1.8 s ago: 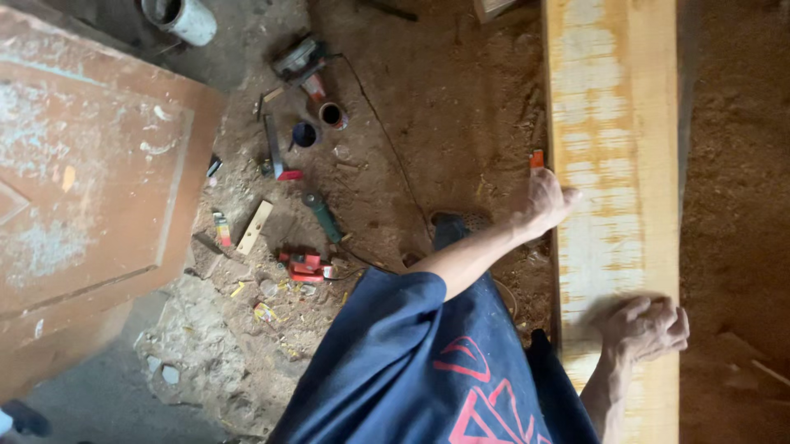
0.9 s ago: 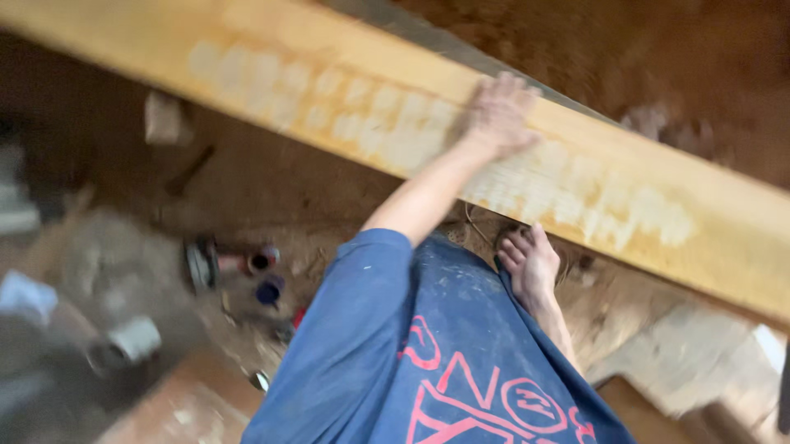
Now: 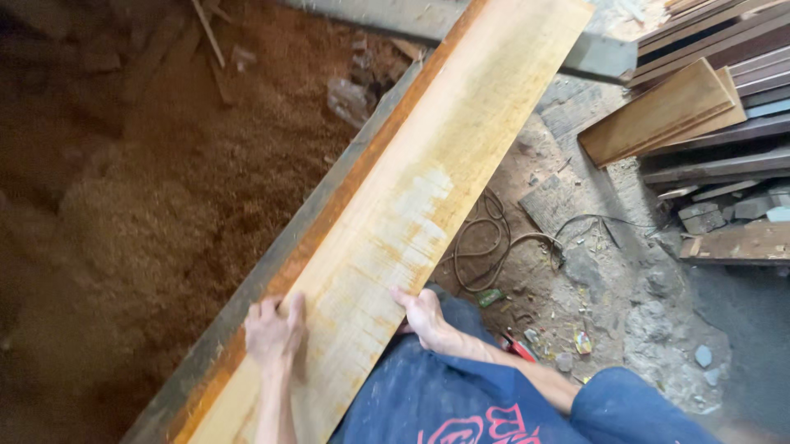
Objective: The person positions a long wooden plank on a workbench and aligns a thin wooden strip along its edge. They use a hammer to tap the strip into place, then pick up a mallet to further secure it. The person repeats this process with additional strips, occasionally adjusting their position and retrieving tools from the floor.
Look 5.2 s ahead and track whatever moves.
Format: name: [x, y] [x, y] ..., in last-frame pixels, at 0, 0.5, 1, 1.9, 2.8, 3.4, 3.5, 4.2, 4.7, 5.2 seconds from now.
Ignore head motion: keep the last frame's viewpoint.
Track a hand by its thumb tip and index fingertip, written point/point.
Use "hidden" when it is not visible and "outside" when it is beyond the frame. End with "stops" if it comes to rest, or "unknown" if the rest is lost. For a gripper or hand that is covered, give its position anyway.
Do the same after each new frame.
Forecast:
pale wooden plank with whitish patches: [331, 314] [337, 308] [363, 309] [403, 366] [284, 369] [174, 255] [165, 214] [174, 133] [225, 141] [225, 141]
orange-yellow wooden plank: [294, 265] [294, 265] [294, 265] [294, 265] [294, 265] [294, 265] [294, 265] [294, 265] [369, 215] [363, 235]
left hand: [299, 296]/[280, 298] [284, 318]/[264, 326] [312, 320]/[293, 346] [408, 353]/[372, 411] [287, 440]/outside [130, 262]/[105, 306] [120, 222]/[108, 270] [174, 206]/[129, 195] [307, 250]/[284, 230] [310, 248]/[283, 227]
right hand: [395, 286]/[390, 287] [428, 243]/[424, 245] [454, 235]/[438, 240] [463, 155]/[412, 146] [320, 264]/[312, 269] [251, 224]/[251, 211] [239, 196]/[242, 189] [214, 161]/[228, 169] [315, 235]/[319, 235] [389, 282]/[388, 283]

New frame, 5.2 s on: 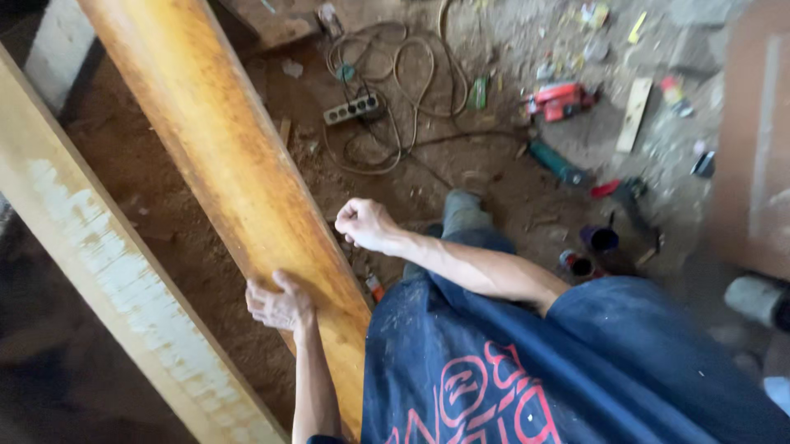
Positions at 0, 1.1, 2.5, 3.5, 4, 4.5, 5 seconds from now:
orange-yellow wooden plank: [272, 228] hidden [275, 220] [275, 220] [265, 214] [246, 220] [227, 224]
left hand: [280, 270]/[249, 281] [429, 197]/[420, 191] [533, 211]/[519, 208] [262, 237]/[239, 245] [250, 225]/[255, 244] [282, 234]/[261, 237] [302, 260]/[273, 236]
right hand: [337, 224]/[341, 224] [578, 294]/[578, 294] [645, 264]/[641, 269] [449, 172]/[447, 172] [287, 165]/[286, 160] [273, 199]/[278, 189] [234, 237]/[251, 211]

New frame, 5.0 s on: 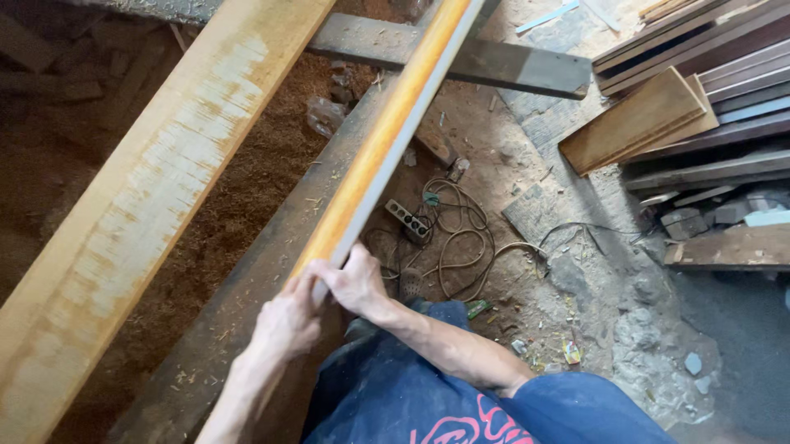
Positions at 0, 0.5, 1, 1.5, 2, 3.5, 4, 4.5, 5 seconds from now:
orange-yellow wooden plank: [323, 257] [283, 257] [285, 269] [252, 287] [319, 313] [285, 289] stops
left hand: [312, 315]/[315, 275] [268, 276]/[255, 266] [298, 270]/[265, 268] [288, 253]/[249, 253] [366, 285]/[357, 270] [449, 439]/[449, 442] outside [415, 427]/[412, 413] outside/[335, 438]
right hand: [312, 264]/[331, 252] [304, 256]/[314, 267] [325, 238]/[329, 243] [338, 247]/[344, 251] [392, 202]/[373, 200] [340, 382]/[347, 384] outside outside outside

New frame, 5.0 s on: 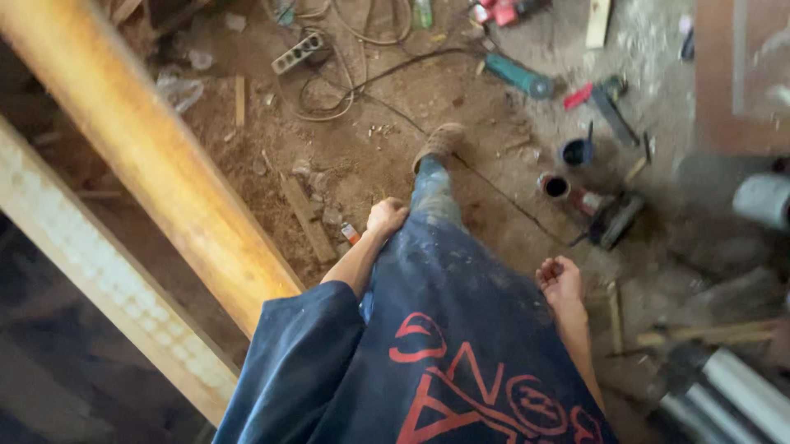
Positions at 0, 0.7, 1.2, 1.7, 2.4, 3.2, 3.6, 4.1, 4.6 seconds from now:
orange-yellow wooden plank: [179, 185] [179, 185] [179, 185] [179, 185] [179, 185] [196, 151] [177, 154] [186, 180] [186, 172]
left hand: [406, 209]/[403, 205] [351, 146]/[349, 144] [345, 196]/[344, 201] [433, 178]/[431, 188] [430, 159]/[429, 168] [217, 129]/[165, 118] [144, 175]/[117, 157] [130, 199]/[108, 213] [113, 47]/[95, 58]
right hand: [560, 251]/[556, 255] [496, 135]/[493, 137] [417, 63]/[419, 65] outside [421, 2]/[427, 2] [285, 25]/[289, 29] [261, 44]/[263, 51] [237, 39]/[241, 46] [242, 20]/[245, 24]

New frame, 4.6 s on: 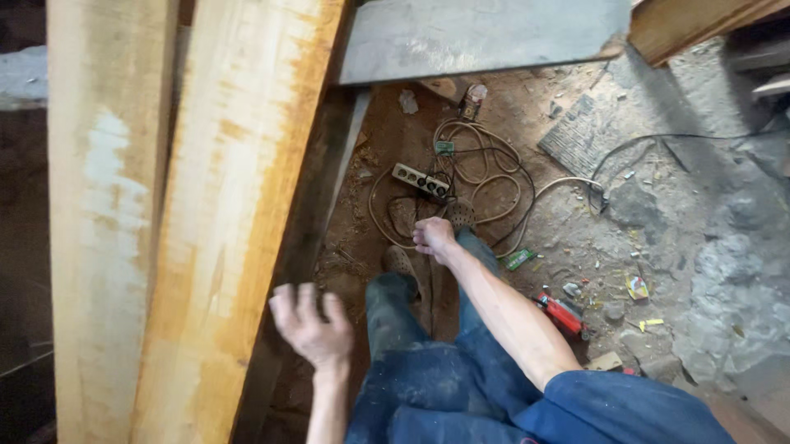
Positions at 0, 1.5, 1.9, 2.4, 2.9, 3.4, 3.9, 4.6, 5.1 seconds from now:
orange-yellow wooden plank: [222, 234] [222, 234] [222, 234] [222, 234] [222, 234] [222, 234] [220, 302] [244, 315] [274, 331]
mallet-like wooden marking gauge: hidden [322, 56] [341, 60] [358, 128] [438, 250] [352, 275] [348, 320] [367, 242] [348, 163]
left hand: [330, 294]/[306, 285] [352, 179]/[345, 174] [357, 182]/[350, 176] [363, 171]/[376, 181] [413, 235]/[428, 250] [321, 255]/[332, 248] [224, 235]/[183, 216] [255, 303]/[229, 284] [276, 347]/[266, 312]
right hand: [419, 223]/[418, 224] [322, 84]/[325, 71] [332, 76]/[332, 75] [374, 129]/[366, 131] [495, 265]/[478, 263] [343, 316]/[354, 255] [346, 343]/[351, 285] [347, 274]/[372, 207] [304, 191]/[354, 135]

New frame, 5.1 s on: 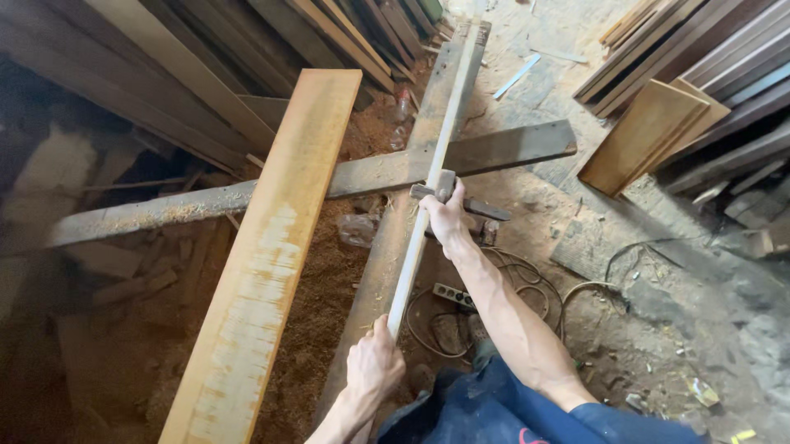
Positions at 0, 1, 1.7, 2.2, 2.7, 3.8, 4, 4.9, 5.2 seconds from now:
orange-yellow wooden plank: [395, 314] [402, 299] [413, 256] [423, 247] [420, 249] [387, 339] [384, 344] outside outside
mallet-like wooden marking gauge: [444, 191] [452, 114] [455, 86] [494, 5] outside [407, 276] [416, 243] [405, 267] [372, 378]
left hand: [388, 346]/[379, 316] [410, 236]/[405, 200] [436, 159]/[424, 128] [444, 145]/[435, 110] [441, 148]/[433, 111] [378, 354]/[368, 304] [374, 356]/[367, 311] outside outside
right hand: [422, 203]/[446, 178] [434, 115]/[453, 101] [438, 86]/[452, 78] [480, 7]/[486, 3] outside [386, 280]/[421, 253] [392, 249]/[424, 230] [373, 291]/[417, 252] [337, 411]/[380, 358]

